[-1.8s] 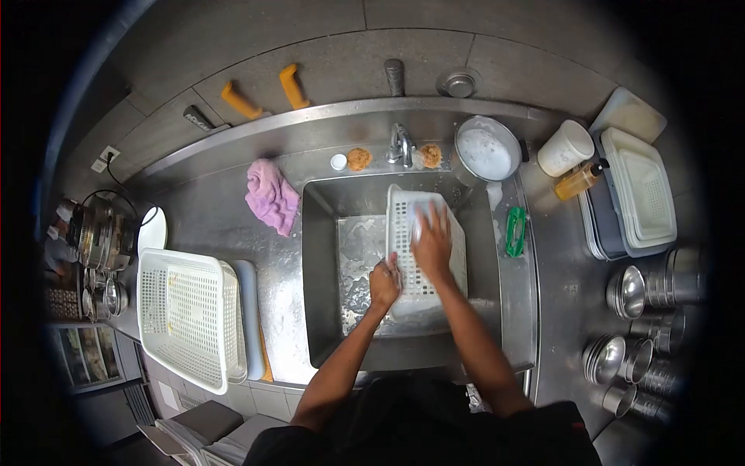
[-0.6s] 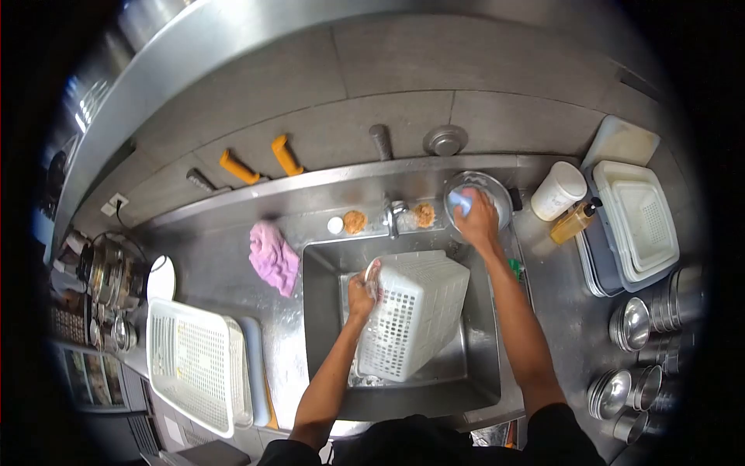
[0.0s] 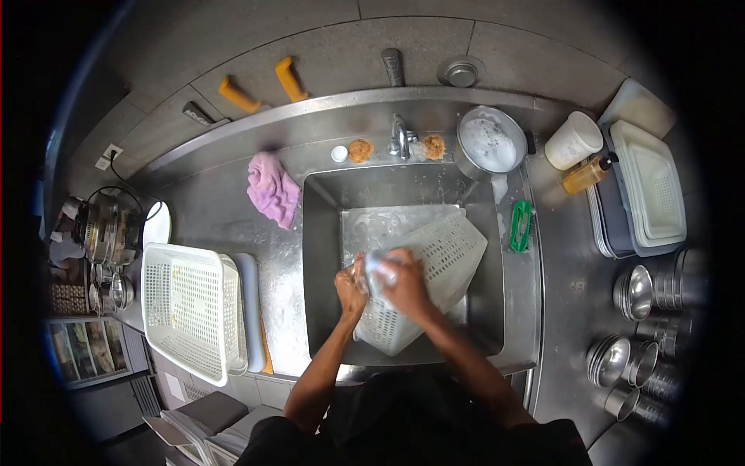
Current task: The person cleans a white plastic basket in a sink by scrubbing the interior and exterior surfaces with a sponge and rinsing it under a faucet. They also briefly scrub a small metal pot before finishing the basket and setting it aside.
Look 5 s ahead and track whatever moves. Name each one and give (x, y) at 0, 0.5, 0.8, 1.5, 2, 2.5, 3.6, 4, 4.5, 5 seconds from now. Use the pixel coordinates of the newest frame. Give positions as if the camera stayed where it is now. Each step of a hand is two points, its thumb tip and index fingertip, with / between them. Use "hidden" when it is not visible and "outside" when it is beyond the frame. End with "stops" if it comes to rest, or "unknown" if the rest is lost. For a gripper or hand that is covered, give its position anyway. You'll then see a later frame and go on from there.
white perforated plastic basket: (424, 280) (422, 277) (424, 274) (430, 263) (432, 255) (374, 253) (396, 254) (399, 262) (398, 261) (391, 264)
light blue soapy sponge: (380, 269) (384, 291) (415, 260) (412, 266) (409, 277) (389, 274) (378, 244) (386, 246) (424, 204) (420, 202)
left hand: (360, 256)/(359, 282) (345, 276)/(343, 300) (371, 273)/(362, 283) (384, 289)/(381, 306) (389, 287)/(385, 299) (387, 248)/(371, 258) (353, 233)/(372, 256) (346, 250)/(361, 279) (352, 253)/(353, 274) (329, 266)/(338, 288)
right hand: (380, 276)/(379, 261) (396, 292)/(393, 274) (412, 265)/(418, 247) (404, 276)/(413, 243) (406, 291)/(405, 282) (385, 278)/(383, 265) (383, 255)/(375, 236) (386, 253)/(385, 240) (416, 217)/(412, 201) (419, 218)/(414, 202)

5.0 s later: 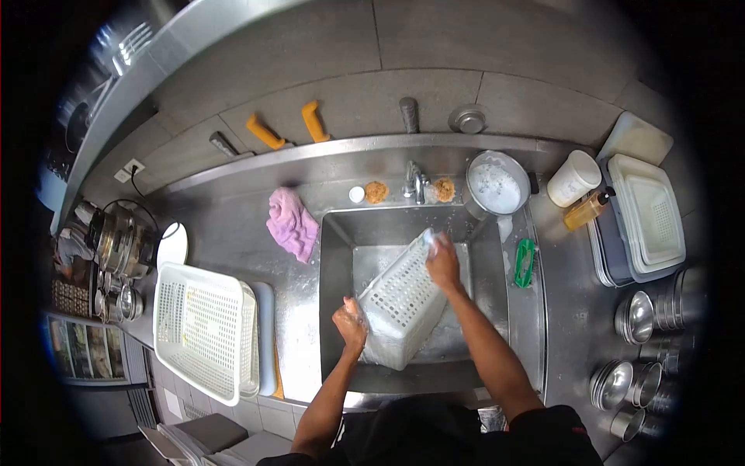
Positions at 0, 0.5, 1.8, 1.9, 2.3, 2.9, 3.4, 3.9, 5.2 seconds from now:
white perforated plastic basket: (404, 298) (411, 308) (424, 320) (428, 321) (434, 328) (423, 324) (417, 320) (412, 320) (405, 315)
light blue soapy sponge: (432, 242) (442, 254) (401, 327) (399, 343) (413, 270) (454, 297) (494, 212) (481, 173) (411, 322)
left hand: (347, 299)/(354, 319) (359, 312)/(364, 329) (376, 306)/(389, 330) (375, 308)/(386, 316) (396, 312)/(398, 335) (374, 291)/(369, 309) (367, 319)/(359, 323) (360, 332)/(357, 341) (351, 329)/(352, 342)
right hand: (430, 257)/(426, 242) (441, 262)/(445, 250) (397, 345)/(391, 335) (397, 358)/(392, 350) (412, 278)/(415, 269) (453, 301)/(458, 289) (497, 213)/(502, 197) (481, 177)/(484, 160) (414, 332)/(417, 308)

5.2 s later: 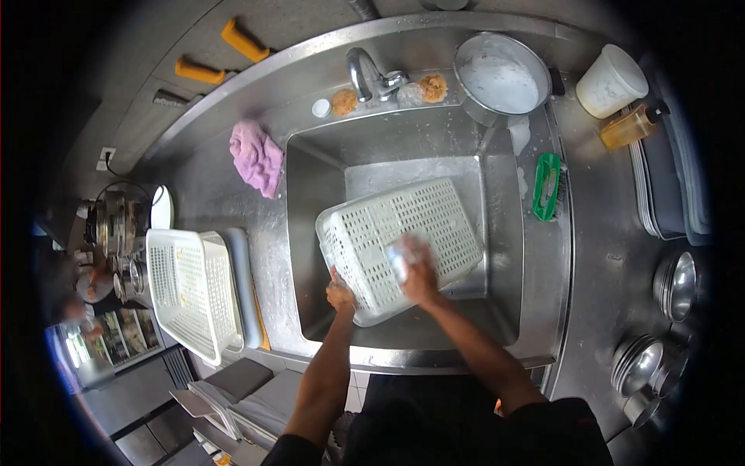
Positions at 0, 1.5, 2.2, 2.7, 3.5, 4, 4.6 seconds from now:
white perforated plastic basket: (399, 247) (388, 237) (392, 237) (385, 232) (393, 224) (390, 227) (385, 258)
light blue soapy sponge: (399, 259) (401, 235) (487, 61) (425, 250) (358, 234) (444, 226) (426, 158)
left hand: (333, 268)/(340, 281) (323, 257)/(328, 267) (328, 266)/(341, 273) (320, 254)/(322, 263) (325, 254)/(327, 264) (321, 249)/(328, 257) (337, 250)/(329, 255)
right hand: (405, 271)/(406, 241) (398, 240)/(402, 227) (484, 70)/(486, 55) (420, 259)/(430, 235) (356, 248)/(357, 216) (438, 230)/(452, 219) (410, 173)/(412, 166)

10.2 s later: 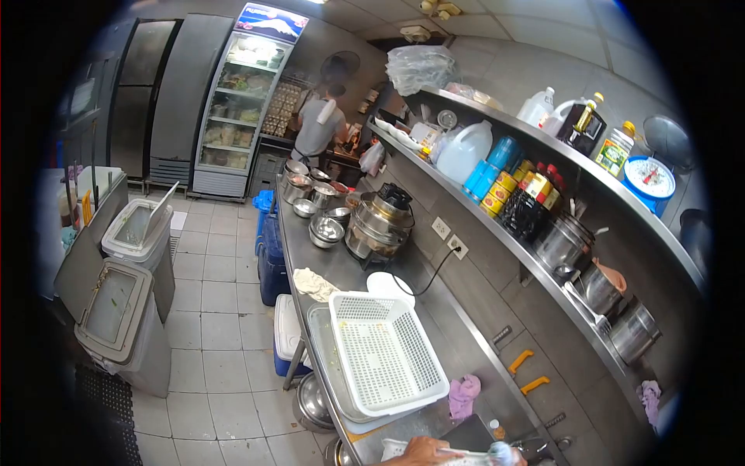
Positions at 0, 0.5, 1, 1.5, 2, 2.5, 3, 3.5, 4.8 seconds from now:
white perforated plastic basket: (448, 457) outside outside outside outside outside outside outside outside
light blue soapy sponge: (502, 453) outside outside outside outside outside outside outside outside
left hand: (461, 455)/(444, 453) (508, 457)/(489, 454) (501, 457)/(478, 464) outside outside outside outside outside outside
right hand: outside/(501, 459) outside outside outside outside outside outside outside outside

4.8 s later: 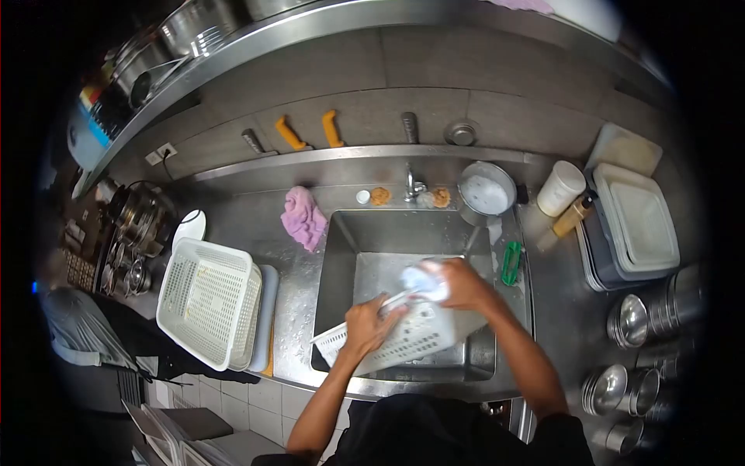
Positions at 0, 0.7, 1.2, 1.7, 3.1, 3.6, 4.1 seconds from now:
white perforated plastic basket: (402, 331) (415, 291) (438, 303) (425, 305) (406, 299) stops
light blue soapy sponge: (425, 282) (463, 248) (488, 275) (466, 322) (475, 180) (438, 285) (385, 318)
left hand: (406, 309)/(388, 306) (368, 278)/(366, 305) (366, 272)/(364, 300) (395, 303)/(390, 315) (358, 305)/(349, 300) (359, 303)/(357, 306) (363, 300)/(357, 303)
right hand: (423, 299)/(421, 271) (453, 266)/(467, 247) (497, 272)/(497, 259) (458, 318)/(472, 306) (467, 188)/(475, 175) (424, 285)/(441, 279) (384, 324)/(379, 316)

